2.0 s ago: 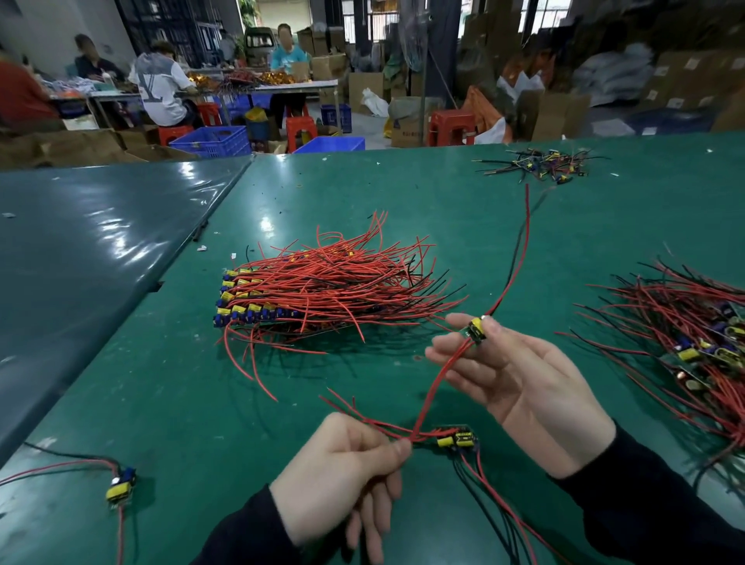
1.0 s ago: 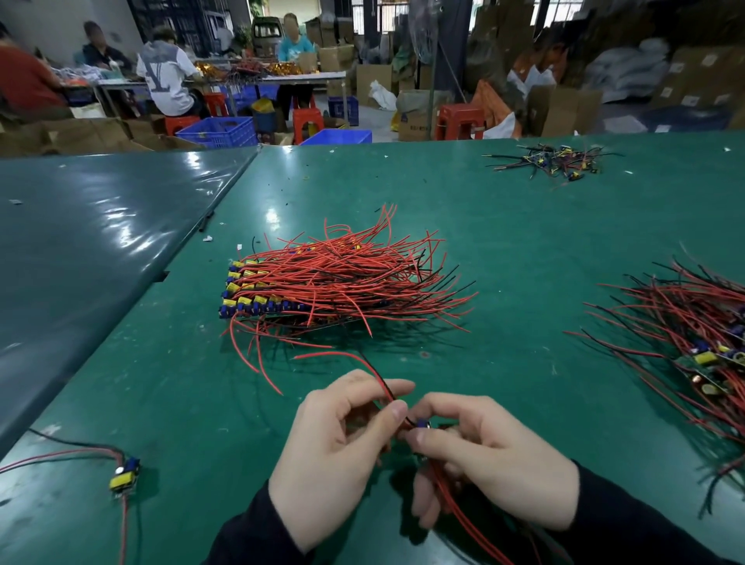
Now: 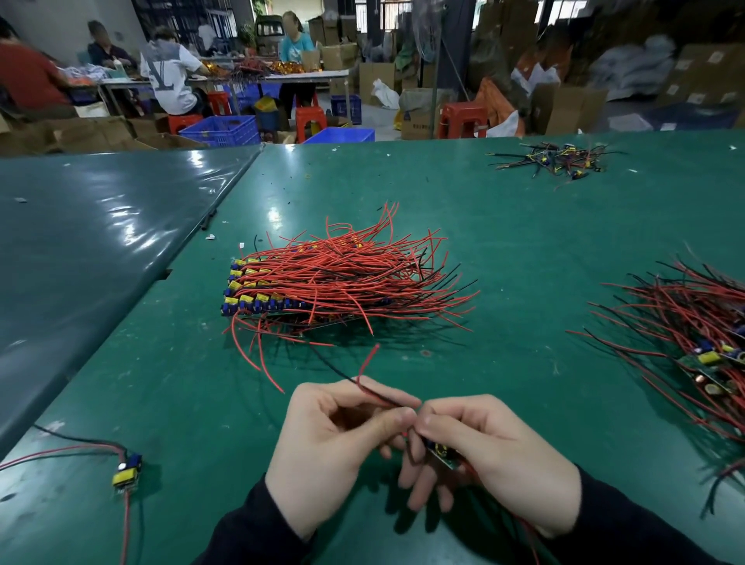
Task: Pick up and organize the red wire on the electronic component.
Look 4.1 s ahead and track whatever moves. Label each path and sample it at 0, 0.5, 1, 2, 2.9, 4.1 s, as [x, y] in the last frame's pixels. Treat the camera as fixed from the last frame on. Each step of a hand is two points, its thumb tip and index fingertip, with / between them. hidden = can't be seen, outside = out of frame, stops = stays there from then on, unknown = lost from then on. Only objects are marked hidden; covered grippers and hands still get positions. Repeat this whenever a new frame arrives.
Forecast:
small circuit board with red and black wires: [441, 453] [430, 469] [423, 459] [448, 506] [427, 489] [424, 518]
left hand: [415, 421]/[421, 411] [366, 369]/[396, 381] [343, 353]/[369, 375] [344, 357]/[355, 355] [324, 345]/[349, 343] [323, 331]/[323, 305]
right hand: [411, 418]/[419, 457] [401, 431]/[409, 474] [398, 430]/[403, 469] [393, 462]/[411, 508] [388, 439]/[412, 492] [384, 457]/[405, 507]

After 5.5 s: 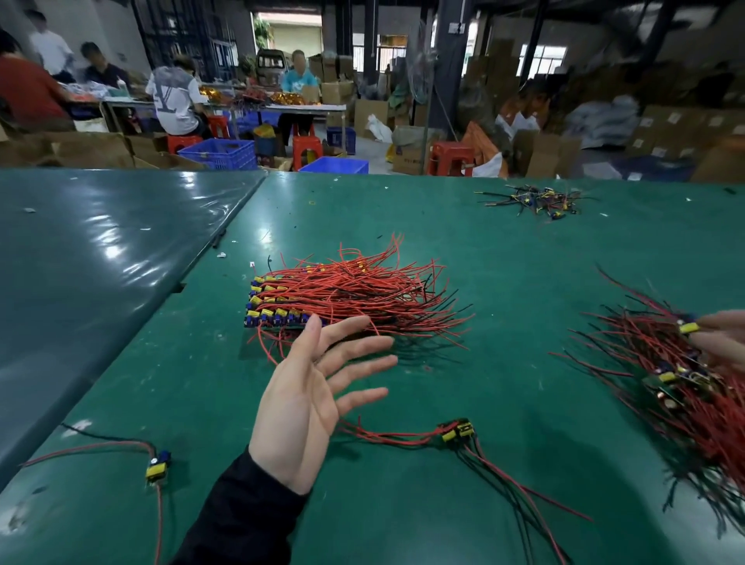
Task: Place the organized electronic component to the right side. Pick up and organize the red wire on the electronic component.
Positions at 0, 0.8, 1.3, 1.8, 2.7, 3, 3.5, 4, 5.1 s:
small circuit board with red and black wires: [449, 435] [439, 418] [419, 412] [414, 418] [422, 434] [421, 439] [395, 398] [370, 362] [430, 420]
small circuit board with red and black wires: [464, 430] [454, 412] [439, 415] [433, 423] [440, 437] [439, 448] [512, 362] hidden hidden

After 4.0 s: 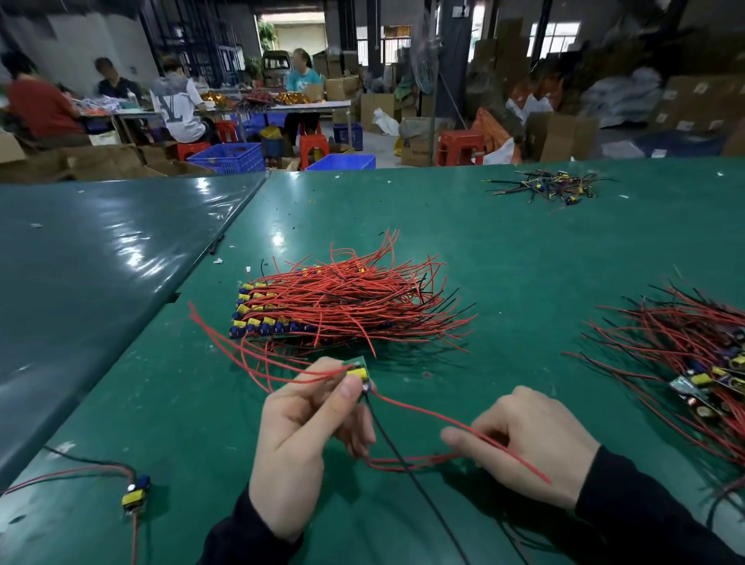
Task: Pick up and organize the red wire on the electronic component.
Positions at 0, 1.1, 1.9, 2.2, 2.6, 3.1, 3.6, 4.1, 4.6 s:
small circuit board with red and black wires: [357, 374] [424, 438] [421, 463] [422, 470] [433, 506] [433, 496] [442, 510] [434, 513] [462, 532]
left hand: [372, 384]/[373, 398] [425, 424]/[432, 434] [424, 434]/[423, 436] [435, 453]/[432, 446] [438, 464]/[437, 449] [434, 456]/[439, 451] [425, 433]/[426, 419] [420, 433]/[429, 412] [410, 435]/[420, 397]
right hand: [444, 426]/[498, 437] [416, 445]/[430, 469] [408, 474]/[427, 487] [402, 475]/[428, 480] [410, 472]/[423, 519] [406, 483]/[452, 513] [409, 481]/[454, 525] [408, 460]/[414, 502] [412, 472]/[431, 516]

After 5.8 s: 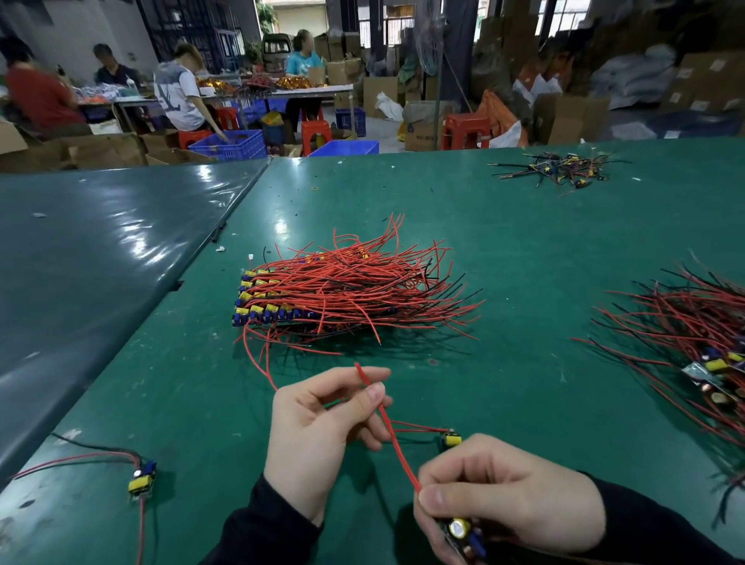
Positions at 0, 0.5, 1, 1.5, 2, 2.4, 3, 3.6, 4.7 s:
small circuit board with red and black wires: [462, 535] [465, 550] [466, 419] [454, 389] [422, 407] [442, 427] [451, 458] [464, 480] [457, 503]
left hand: [381, 392]/[392, 381] [374, 386]/[388, 374] [379, 377]/[411, 375] [385, 438]/[407, 371] [402, 394]/[410, 410] [438, 420]/[438, 409] [421, 420]/[430, 408] [432, 419]/[434, 405] [358, 375]/[381, 373]
right hand: [410, 484]/[435, 528] [406, 502]/[426, 553] [467, 414]/[441, 404] [434, 431]/[451, 390] [429, 428]/[434, 401] [423, 446]/[417, 456] [416, 431]/[420, 458] [419, 437]/[433, 476] [415, 473]/[462, 509]

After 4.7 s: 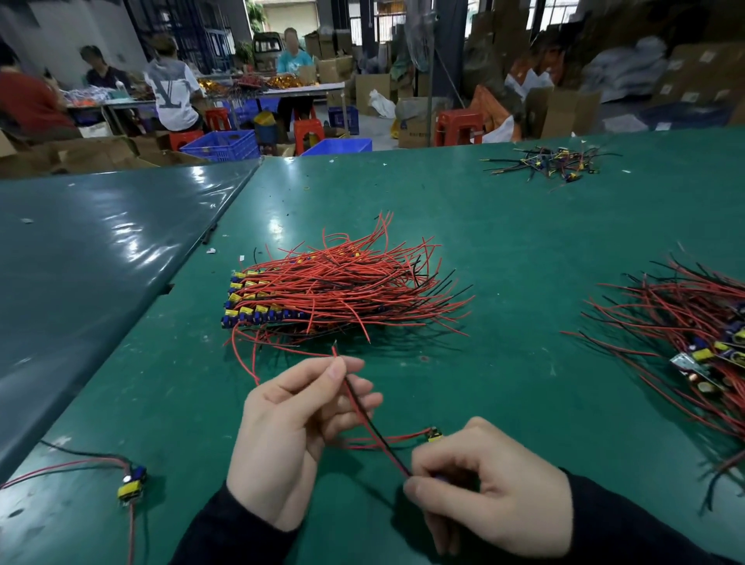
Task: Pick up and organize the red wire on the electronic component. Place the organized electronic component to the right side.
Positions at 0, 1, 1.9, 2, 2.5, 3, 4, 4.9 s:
small circuit board with red and black wires: [440, 495] [455, 535] [439, 467] [436, 436] [522, 422] outside hidden hidden
small circuit board with red and black wires: [434, 436] [434, 436] [434, 436] [434, 436] [434, 436] [434, 436] [421, 407] [434, 408]
left hand: [344, 371]/[367, 369] [352, 368]/[361, 368] [310, 355]/[320, 361] [295, 347]/[307, 345] [327, 353]/[338, 338] [348, 363]/[359, 366] [393, 421]/[408, 409] [434, 419]/[433, 437]
right hand: [403, 467]/[450, 502] [414, 494]/[468, 524] [406, 450]/[429, 476] [412, 461]/[414, 441] [614, 472]/[593, 478] unknown

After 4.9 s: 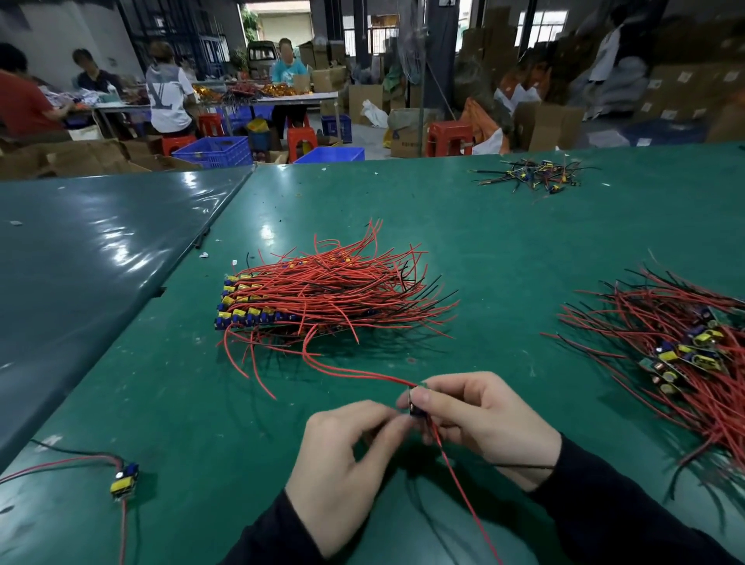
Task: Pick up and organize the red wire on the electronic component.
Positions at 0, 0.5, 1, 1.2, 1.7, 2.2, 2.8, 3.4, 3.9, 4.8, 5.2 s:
small circuit board with red and black wires: [417, 402] [401, 436] [424, 472] [411, 484] [408, 515] [420, 546] [424, 548] [427, 548] [437, 553] [428, 545] [415, 516]
left hand: [418, 414]/[417, 432] [393, 405]/[403, 402] [405, 419]/[409, 405] [406, 417]/[400, 390] [369, 398]/[382, 377] [359, 395]/[383, 381] [352, 409]/[374, 378] [367, 393]/[365, 376] [355, 390]/[347, 382] [338, 373]/[338, 373] [337, 372]/[344, 348]
right hand: [408, 403]/[396, 416] [386, 443]/[391, 464] [396, 444]/[410, 477] [380, 448]/[391, 486] [373, 471]/[377, 501] [386, 503]/[386, 536] [390, 508]/[394, 540] [392, 510]/[402, 545] [400, 517]/[410, 550] [387, 507]/[395, 542] [377, 480]/[388, 518]

